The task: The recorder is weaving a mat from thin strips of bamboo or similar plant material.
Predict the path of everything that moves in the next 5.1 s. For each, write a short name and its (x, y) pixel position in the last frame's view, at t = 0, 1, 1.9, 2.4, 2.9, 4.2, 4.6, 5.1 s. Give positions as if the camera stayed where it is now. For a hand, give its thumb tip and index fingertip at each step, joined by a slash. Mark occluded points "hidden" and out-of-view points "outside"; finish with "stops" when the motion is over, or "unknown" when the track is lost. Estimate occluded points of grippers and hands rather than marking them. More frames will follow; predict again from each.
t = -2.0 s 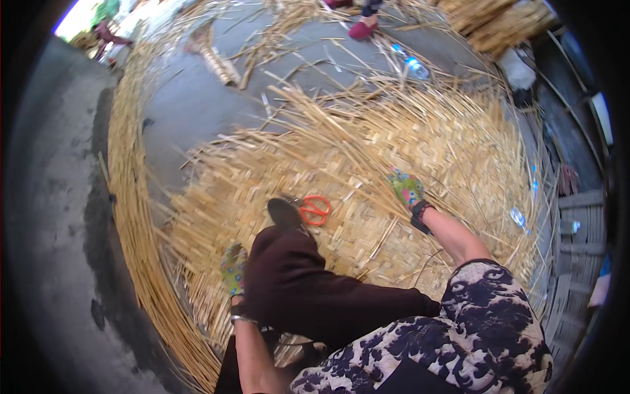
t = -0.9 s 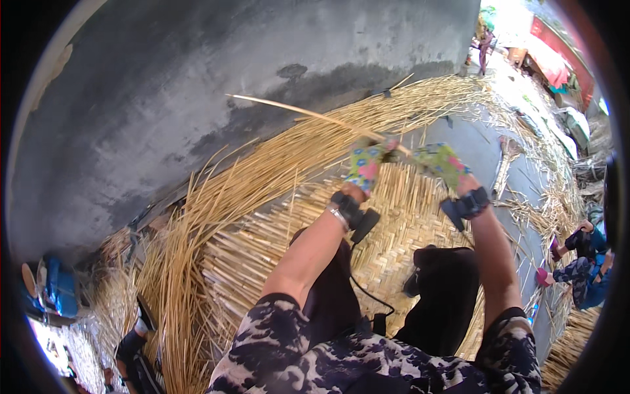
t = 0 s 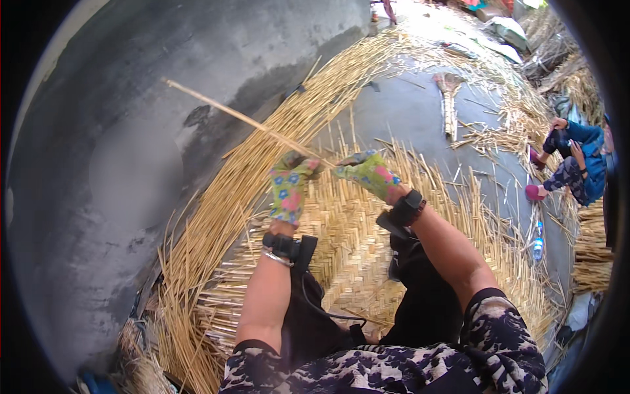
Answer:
thin bamboo strip: (261, 127) (239, 144) (230, 147) (162, 156) (379, 145) hidden hidden hidden
left hand: (315, 160)/(315, 157) (302, 183)/(303, 175) (293, 176)/(290, 173) (164, 149)/(162, 138) (338, 163)/(339, 163) (334, 185)/(339, 189) (333, 181)/(337, 186) (332, 180)/(333, 185)
right hand: (344, 175)/(337, 169) (338, 185)/(335, 185) (321, 184)/(323, 185) (324, 184)/(323, 165) (339, 186)/(331, 170) (381, 178)/(376, 179) (368, 185)/(372, 184) (370, 191)/(371, 188)

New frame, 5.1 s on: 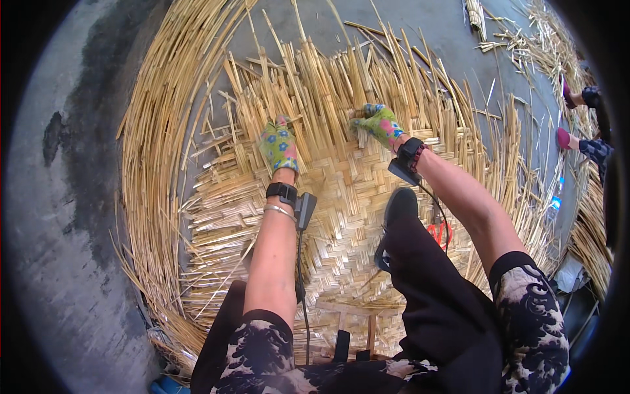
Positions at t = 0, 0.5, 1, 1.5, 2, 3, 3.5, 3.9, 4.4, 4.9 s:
left hand: (279, 116)/(284, 120) (287, 127)/(291, 139) (298, 132)/(297, 134) (293, 142)/(291, 133) (291, 145)/(288, 135) (288, 148)/(286, 136) (288, 160)/(286, 147) (284, 154)/(282, 141) (291, 144)/(291, 132) (299, 142)/(299, 137)
right hand: (352, 122)/(353, 112) (351, 121)/(355, 114) (346, 124)/(350, 120) (345, 122)/(346, 117) (340, 122)/(346, 114) (352, 123)/(354, 113) (355, 137)/(350, 127) (349, 139)/(340, 118) (353, 91)/(341, 101) (351, 122)/(346, 119)

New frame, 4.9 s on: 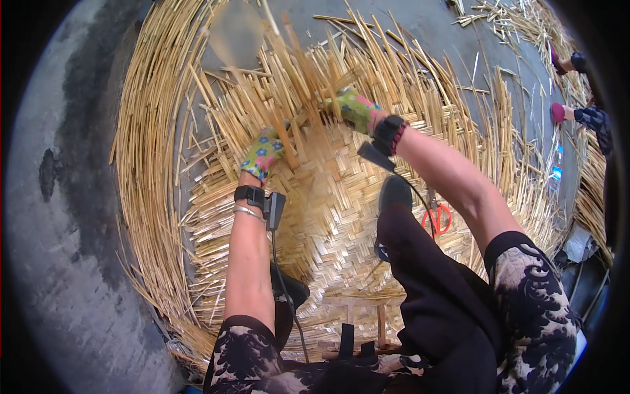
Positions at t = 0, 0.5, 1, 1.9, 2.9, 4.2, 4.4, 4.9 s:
left hand: (281, 143)/(281, 137) (282, 152)/(270, 134) (309, 135)/(271, 129) (361, 128)/(356, 122) (357, 115)/(347, 120) (389, 116)/(389, 116) (397, 118)/(398, 118) (402, 121)/(399, 115)
right hand: (331, 116)/(326, 113) (366, 116)/(361, 112) (365, 111)/(358, 109) (392, 112)/(392, 102) (368, 112)/(368, 102) (417, 93)/(423, 77) (407, 94)/(411, 78) (404, 98)/(398, 95)

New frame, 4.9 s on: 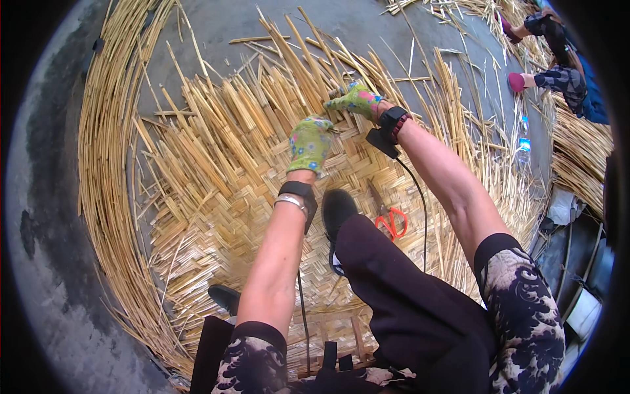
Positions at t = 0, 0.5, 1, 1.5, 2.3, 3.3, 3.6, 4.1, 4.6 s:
thin bamboo strip: hidden hidden hidden hidden hidden (151, 211) (123, 244) (120, 262) (131, 258)
left hand: (332, 132)/(329, 126) (323, 116)/(320, 120) (319, 152)/(315, 130) (178, 211)/(184, 207) (195, 188)/(185, 179) (200, 189)/(196, 183) (196, 201)/(192, 195) (199, 206)/(194, 199) (233, 192)/(226, 193)
right hand: (332, 107)/(327, 105) (328, 106)/(328, 97) (329, 104)/(332, 74) (263, 162)/(245, 154) (206, 182)/(204, 172) (218, 183)/(218, 177) (228, 190)/(228, 174) (244, 191)/(236, 175) (268, 154)/(276, 147)

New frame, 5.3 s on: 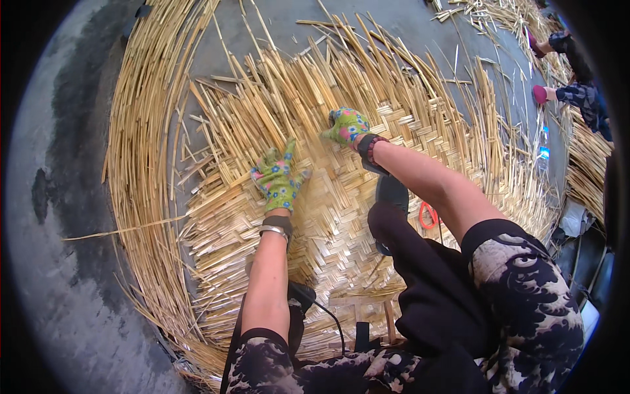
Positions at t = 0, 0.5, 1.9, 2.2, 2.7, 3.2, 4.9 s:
long bamboo strip: hidden hidden (457, 212) (468, 261) (448, 298) outside (435, 172)
thin bamboo strip: hidden hidden (475, 201) (445, 213) (523, 152) hidden hidden
left hand: (309, 172)/(290, 141) (297, 186)/(289, 161) (384, 208)/(370, 184) (484, 201)/(461, 166) (490, 217)/(443, 198) unknown
right hand: (325, 135)/(335, 125) (364, 173)/(361, 166) (471, 232)/(472, 226) (449, 262)/(453, 246) (489, 254)/(490, 242) (508, 320)/(504, 299) (437, 226)/(438, 205)

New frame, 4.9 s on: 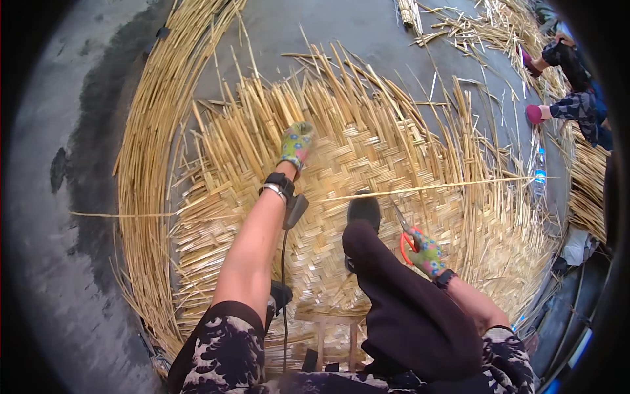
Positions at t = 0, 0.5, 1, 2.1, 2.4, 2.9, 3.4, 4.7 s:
orange-handled scissors: (407, 234) (402, 175) (385, 158) (367, 154) (368, 157) (372, 155) (344, 200) (328, 226)
long bamboo strip: (404, 191) (404, 191) (404, 191) (404, 191) (404, 191) (404, 191) (404, 191) (423, 212)
left hand: (316, 136)/(312, 131) (335, 124)/(328, 126) (337, 127)/(330, 120) (342, 121)/(340, 114) (350, 121)/(343, 113) (357, 125)/(361, 117) (330, 235)/(332, 225) (289, 190)/(291, 188)
right hand: (410, 250)/(412, 229) (399, 195)/(402, 161) (384, 164)/(384, 149) (371, 160)/(370, 149) (370, 160)/(372, 154) (375, 159)/(373, 152) (354, 202)/(345, 191) (341, 229)/(336, 221)

